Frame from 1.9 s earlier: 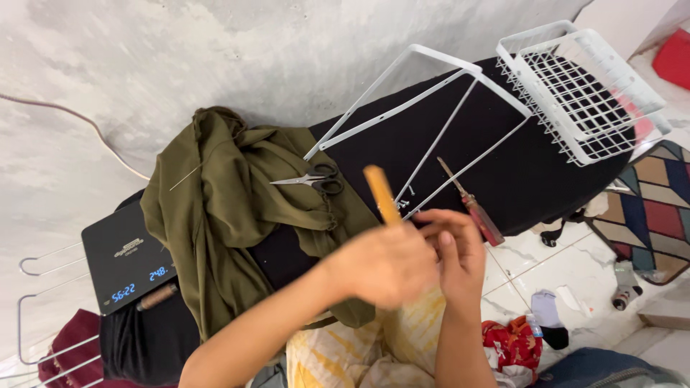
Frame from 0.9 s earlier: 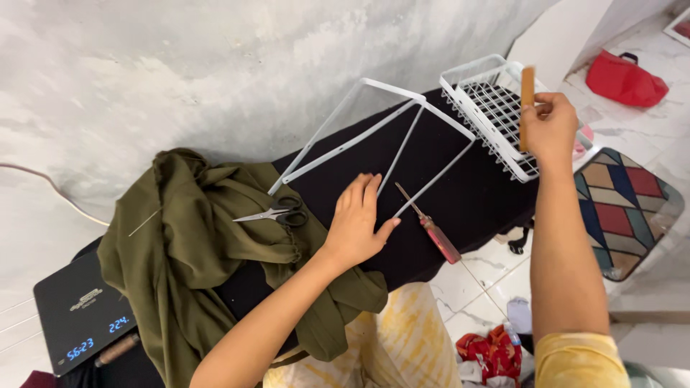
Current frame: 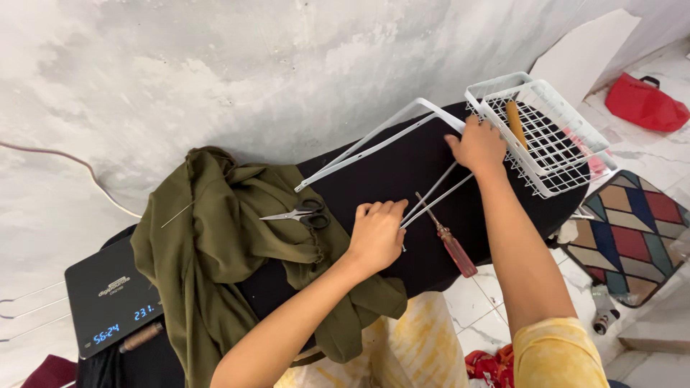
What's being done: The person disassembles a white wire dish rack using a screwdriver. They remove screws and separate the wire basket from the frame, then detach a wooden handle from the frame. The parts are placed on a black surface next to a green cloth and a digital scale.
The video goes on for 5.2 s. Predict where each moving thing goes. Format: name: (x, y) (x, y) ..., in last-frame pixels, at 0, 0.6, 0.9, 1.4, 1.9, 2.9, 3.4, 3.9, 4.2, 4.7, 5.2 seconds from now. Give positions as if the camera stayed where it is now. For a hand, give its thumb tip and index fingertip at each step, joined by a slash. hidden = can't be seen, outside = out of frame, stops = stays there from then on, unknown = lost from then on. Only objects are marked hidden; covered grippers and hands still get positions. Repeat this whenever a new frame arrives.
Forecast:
white metal rack frame: (399, 156) (435, 155) (494, 122) (497, 154) (499, 157) (449, 158) (448, 139) stops
pair of long screws: (402, 233) (402, 233) (402, 233) (402, 233) (402, 233) (402, 233) (402, 233) (402, 219) (400, 211) (396, 208) (355, 198)
left hand: (401, 232)/(405, 203) (399, 233)/(412, 207) (411, 210)/(425, 184) (400, 207)/(401, 175) (397, 212)/(397, 182) (336, 291)/(346, 236) (370, 266)/(365, 239) (373, 267)/(343, 243) (375, 259)/(344, 243) stops
right hand: (451, 138)/(472, 125) (517, 94)/(507, 108) (609, 83)/(586, 98) (584, 193)/(567, 188) (545, 207)/(550, 197) (496, 217)/(493, 198) (409, 247)/(413, 234) (411, 232)/(410, 220) (410, 212)/(407, 206) (399, 212)/(396, 206) (361, 201)/(357, 193)

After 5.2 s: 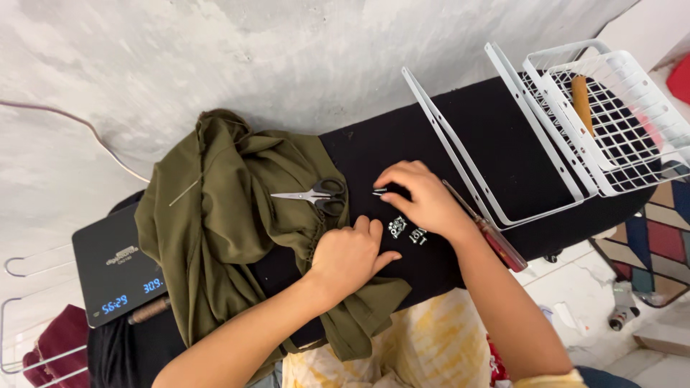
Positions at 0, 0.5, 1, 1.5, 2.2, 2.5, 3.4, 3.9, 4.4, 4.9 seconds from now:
bunch of short screws: (417, 235) (417, 235) (416, 229) (416, 227) (417, 226) (413, 200) (403, 187) stops
right hand: (386, 196)/(382, 186) (416, 240)/(413, 222) (427, 231)/(425, 222) (433, 218)/(434, 212) (422, 229)/(420, 220) (414, 202)/(413, 195) (409, 231)/(413, 224) (410, 193)/(413, 190) (425, 209)/(426, 206) (408, 192)/(407, 185)

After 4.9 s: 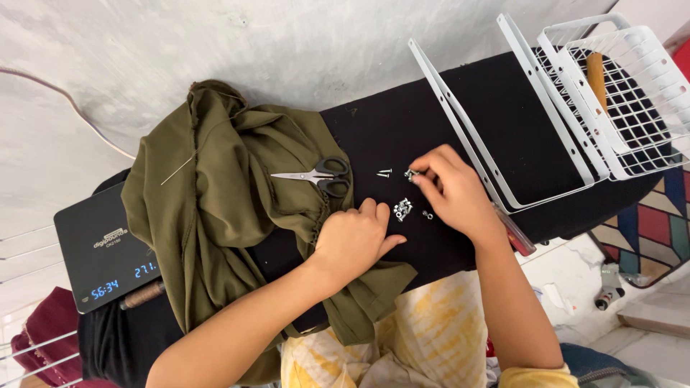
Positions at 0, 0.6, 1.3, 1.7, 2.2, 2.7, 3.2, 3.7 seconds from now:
right hand: (416, 179)/(416, 172) (412, 210)/(409, 200) (416, 199)/(415, 191) (417, 198)/(415, 192) (410, 216)/(398, 215) (406, 216)/(401, 208) (405, 210)/(406, 202) (409, 177)/(411, 170)

